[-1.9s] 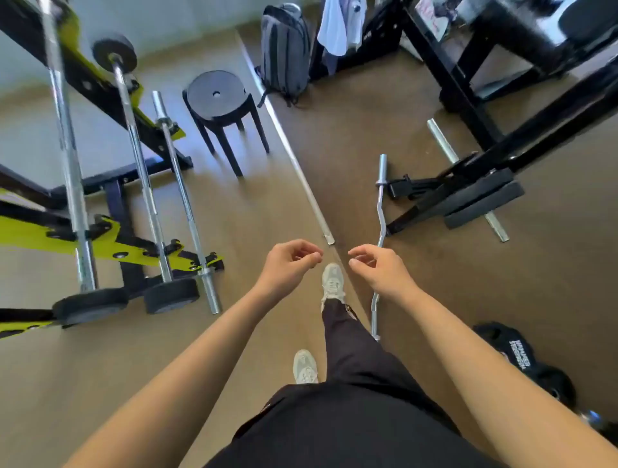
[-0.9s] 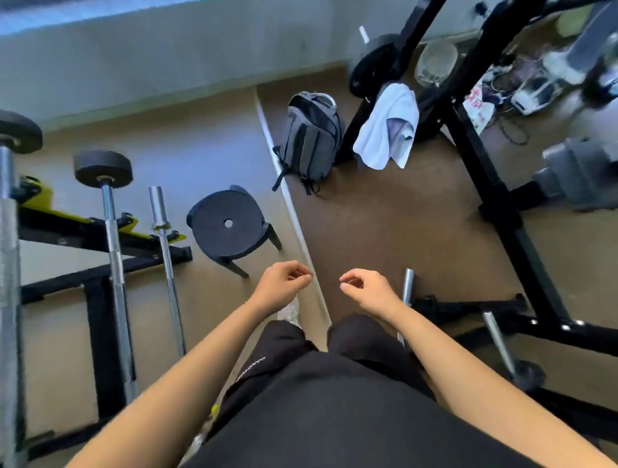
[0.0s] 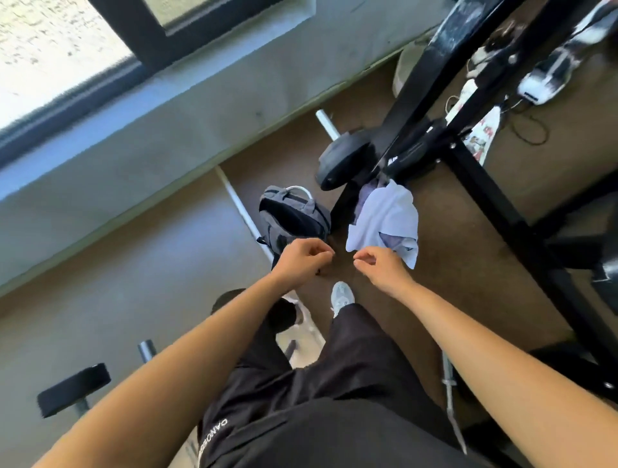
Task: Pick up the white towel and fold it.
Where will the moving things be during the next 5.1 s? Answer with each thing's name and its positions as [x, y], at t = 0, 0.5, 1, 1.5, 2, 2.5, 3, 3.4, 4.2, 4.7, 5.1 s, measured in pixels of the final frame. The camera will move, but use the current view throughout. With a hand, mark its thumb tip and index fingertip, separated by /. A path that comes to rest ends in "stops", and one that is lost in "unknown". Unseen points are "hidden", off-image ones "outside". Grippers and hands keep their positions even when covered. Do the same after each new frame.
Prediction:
white towel: [383, 218] [391, 218] [383, 217] [306, 192] [240, 230] [245, 246] [268, 253] [265, 240] [276, 273] [277, 268] [270, 283]
left hand: [330, 256]/[334, 259] [369, 230]/[365, 219] [353, 203]/[361, 208] [255, 147]/[262, 146] [230, 203]/[218, 216] [219, 225]/[202, 229] [208, 234]/[189, 235] [197, 223]/[191, 229] [256, 269]/[263, 276] [256, 284]/[263, 269] [251, 276]/[254, 274]
right hand: [356, 263]/[353, 260] [372, 241]/[378, 232] [374, 212]/[378, 187] [281, 180]/[292, 178] [233, 223]/[235, 222] [249, 272]/[260, 273] [284, 266]/[297, 279] [300, 261]/[303, 273] [259, 274]/[262, 270] [264, 279]/[267, 262] [260, 289]/[256, 275]

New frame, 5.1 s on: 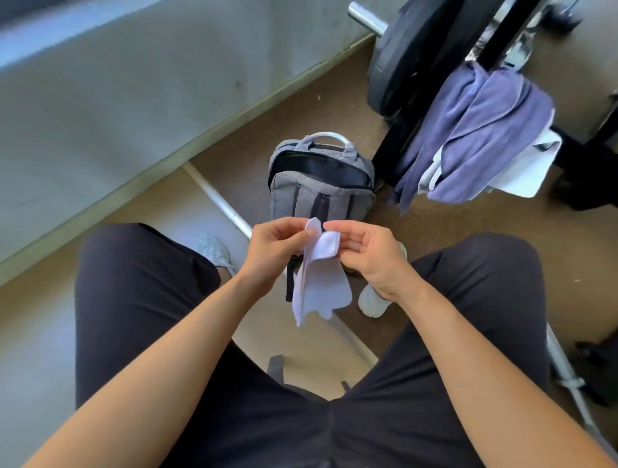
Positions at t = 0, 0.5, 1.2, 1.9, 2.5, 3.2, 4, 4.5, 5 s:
white towel: [320, 272] [311, 270] [332, 287] [349, 281] [342, 261] [321, 250] [299, 244] [308, 260] [313, 250]
left hand: [314, 231]/[318, 228] [318, 241]/[325, 237] [319, 262]/[311, 262] [341, 261]/[335, 257] [319, 259]/[308, 270] [259, 240]/[256, 242] [232, 209]/[226, 221] [280, 227]/[273, 237] [326, 263]/[310, 248]
right hand: [335, 253]/[324, 227] [325, 242]/[331, 247] [342, 246]/[335, 245] [349, 236]/[346, 235] [376, 225]/[368, 222] [404, 214]/[398, 211] [378, 226]/[373, 228] [346, 237]/[352, 237] [329, 252]/[316, 241]

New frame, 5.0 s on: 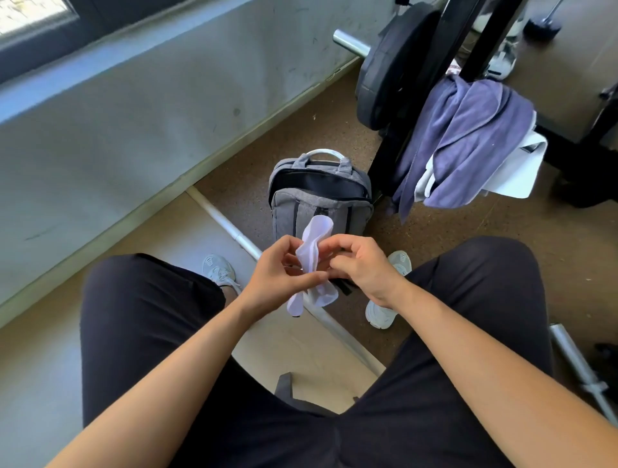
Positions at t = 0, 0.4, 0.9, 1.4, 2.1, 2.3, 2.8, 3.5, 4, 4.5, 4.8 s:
white towel: [313, 261] [309, 275] [324, 275] [332, 265] [335, 256] [341, 251] [328, 248] [265, 242] [309, 279] [320, 244] [327, 263]
left hand: [326, 273]/[310, 260] [308, 262]/[307, 257] [297, 274]/[294, 269] [316, 262]/[323, 262] [290, 299]/[291, 281] [287, 278]/[283, 270] [261, 272]/[258, 270] [268, 239]/[277, 248] [275, 234]/[286, 247] [257, 245]/[269, 253] [316, 273]/[307, 209]
right hand: [329, 262]/[315, 252] [319, 268]/[308, 229] [338, 253]/[331, 249] [349, 248]/[343, 249] [388, 222]/[384, 228] [404, 215]/[399, 217] [396, 209]/[393, 203] [329, 252]/[328, 246] [323, 257]/[311, 233] [334, 232]/[337, 230] [329, 245]/[333, 241]

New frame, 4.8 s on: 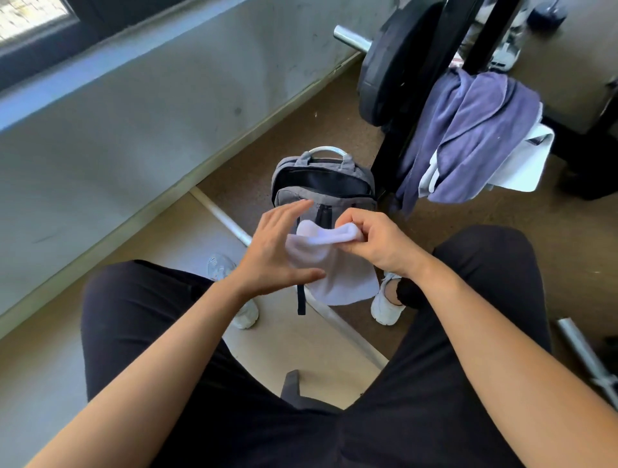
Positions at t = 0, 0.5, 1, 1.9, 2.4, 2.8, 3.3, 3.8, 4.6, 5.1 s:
white towel: [332, 262] [320, 256] [294, 238] [311, 241] [311, 240] [314, 246] [311, 237] [313, 242] [314, 249] [317, 258]
left hand: [321, 271]/[311, 208] [301, 256]/[299, 247] [252, 190]/[280, 197] [297, 237]/[288, 234] [287, 232]/[286, 214] [293, 228]/[294, 218] [302, 248]/[304, 234] [300, 251]/[301, 232] [282, 248]/[289, 238] [308, 264]/[290, 255]
right hand: [334, 243]/[338, 239] [343, 229]/[340, 225] [323, 253]/[313, 247] [343, 239]/[347, 230] [343, 222]/[337, 210] [334, 248]/[333, 215] [335, 243]/[349, 195] [332, 250]/[323, 231] [350, 219]/[336, 233] [336, 257]/[333, 232]

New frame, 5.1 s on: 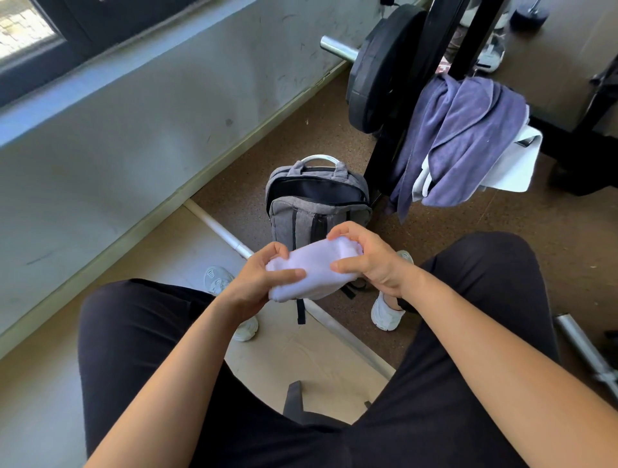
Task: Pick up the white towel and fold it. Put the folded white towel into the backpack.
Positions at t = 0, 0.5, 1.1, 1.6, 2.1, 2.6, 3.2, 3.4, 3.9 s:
white towel: [314, 269] [329, 223] [344, 177] [331, 227] [310, 235] [317, 252] [326, 231] stops
left hand: [305, 277]/[286, 268] [334, 242]/[332, 224] [302, 204]/[302, 191] [306, 237]/[300, 184] [302, 250]/[302, 189] [302, 250]/[303, 190] [306, 229]/[314, 189] [320, 207]/[322, 186] [433, 155]/[432, 148]
right hand: [332, 268]/[328, 243] [327, 234]/[324, 223] [350, 186]/[353, 176] [350, 224]/[349, 218] [330, 240]/[323, 226] [336, 265]/[336, 254] [338, 221]/[332, 216] [385, 168]/[382, 165] [483, 134]/[494, 128]

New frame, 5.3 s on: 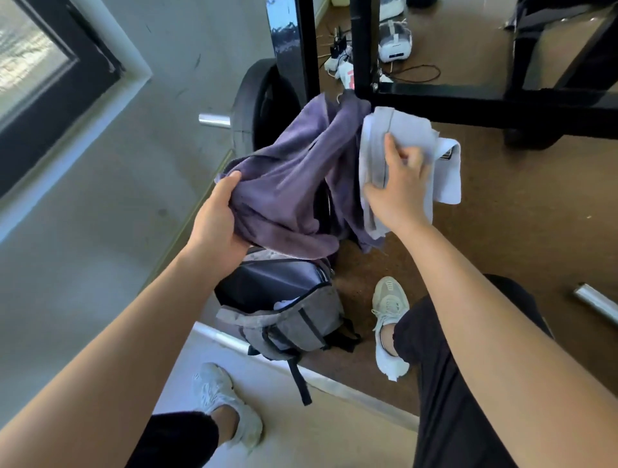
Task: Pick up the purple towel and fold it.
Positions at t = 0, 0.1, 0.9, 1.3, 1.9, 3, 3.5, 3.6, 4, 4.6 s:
purple towel: [288, 188] [281, 206] [252, 349] [275, 353] [269, 349] [275, 397] [278, 405] [279, 405] [295, 406] [296, 402]
left hand: [241, 172]/[261, 175] [234, 191]/[253, 194] [221, 355]/[226, 348] [226, 410]/[209, 409] [129, 399]/[134, 407] [222, 411]/[229, 415] [228, 410]/[242, 404] [230, 410]/[245, 403] [249, 413]/[262, 409] [252, 404]/[260, 415]
right hand: [368, 182]/[391, 134] [367, 181]/[392, 133] [224, 344]/[239, 335] [250, 349]/[260, 359] [347, 295]/[346, 291] [281, 391]/[244, 378] [266, 414]/[257, 398] [264, 405]/[261, 407] [263, 377]/[251, 390] [266, 370]/[257, 380]

